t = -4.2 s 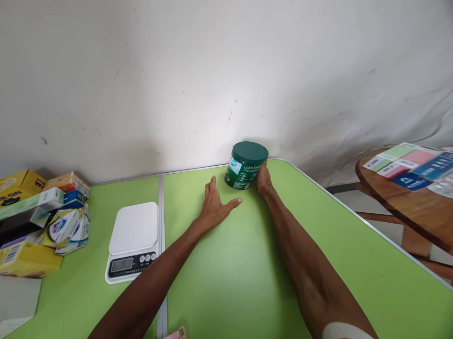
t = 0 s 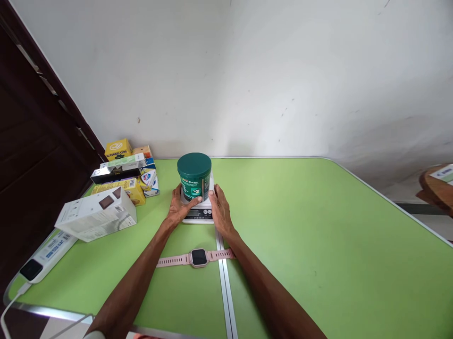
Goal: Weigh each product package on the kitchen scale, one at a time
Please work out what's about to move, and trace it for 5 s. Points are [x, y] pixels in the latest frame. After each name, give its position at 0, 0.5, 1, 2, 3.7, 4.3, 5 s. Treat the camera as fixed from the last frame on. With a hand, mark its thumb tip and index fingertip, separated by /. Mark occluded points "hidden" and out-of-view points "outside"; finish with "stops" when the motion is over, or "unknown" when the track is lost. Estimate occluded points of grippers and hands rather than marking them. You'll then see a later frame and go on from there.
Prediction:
green lidded tub: [195, 177] [196, 177] [197, 177] [190, 175] [144, 201] stops
large white box: [97, 214] [97, 214] [97, 214] [97, 214] [104, 214] [64, 228] [204, 175]
left hand: [200, 197]/[186, 185] [204, 199]/[186, 185] [204, 200]/[184, 183] [204, 188]/[181, 172] [67, 218]/[62, 215] [19, 251]/[25, 245] [181, 194]/[167, 172]

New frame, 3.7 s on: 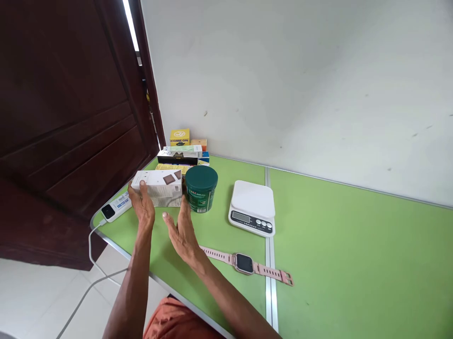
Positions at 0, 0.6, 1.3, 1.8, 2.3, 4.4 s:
large white box: [159, 187] [140, 188] [285, 182] [266, 186] [261, 186] [402, 219]
left hand: [140, 181]/[133, 178] [119, 194]/[117, 191] [268, 193]/[244, 167] [255, 186]/[240, 169] [228, 188]/[224, 181] [400, 235]/[342, 197]
right hand: [162, 212]/[181, 195] [150, 220]/[176, 188] [301, 217]/[329, 195] [285, 206]/[293, 193] [297, 214]/[290, 208] [432, 242]/[435, 235]

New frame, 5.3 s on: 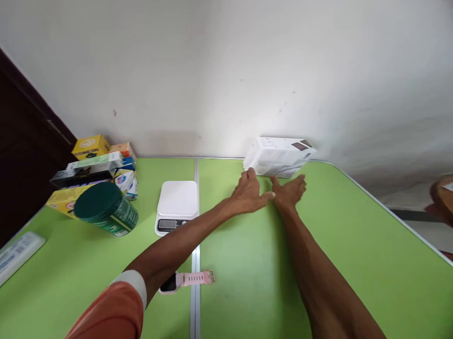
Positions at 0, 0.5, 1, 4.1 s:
green lidded tub: [108, 209] [108, 209] [103, 213] [292, 184]
left hand: [281, 196]/[252, 168] [99, 210]/[52, 184] [80, 214]/[95, 200] [150, 197]/[147, 179]

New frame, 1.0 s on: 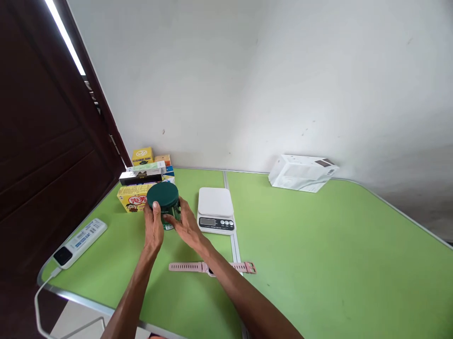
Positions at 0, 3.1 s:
green lidded tub: [164, 203] [327, 192]
left hand: [153, 201]/[151, 195] [201, 195]/[192, 183]
right hand: [161, 213]/[171, 194] [234, 202]/[240, 190]

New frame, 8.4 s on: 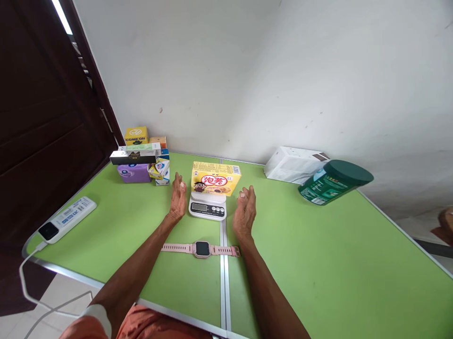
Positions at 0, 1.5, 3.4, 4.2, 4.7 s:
yellow snack box with red logo: [215, 179] [300, 187] [293, 174] stops
long black and white box: [133, 157] hidden [137, 157] [213, 182] [212, 186]
left hand: [183, 179]/[181, 171] [301, 204]/[273, 184] [118, 148]/[122, 154] [198, 178]/[187, 171] [174, 176]/[182, 176]
right hand: [243, 193]/[250, 183] [277, 194]/[305, 195] [145, 156]/[149, 152] [227, 184]/[231, 176] [243, 192]/[237, 187]

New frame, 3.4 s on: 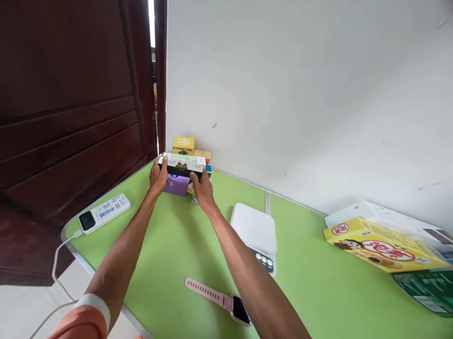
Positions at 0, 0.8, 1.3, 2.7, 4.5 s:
long black and white box: [180, 167] [265, 223] [256, 223] [258, 225] [390, 277]
left hand: [166, 153]/[164, 158] [252, 215]/[231, 197] [216, 199]/[219, 198] [233, 212]/[227, 203] [423, 331]/[359, 258]
right hand: [192, 170]/[193, 165] [292, 237]/[288, 222] [306, 250]/[289, 236] [295, 249]/[286, 234] [390, 276]/[443, 307]

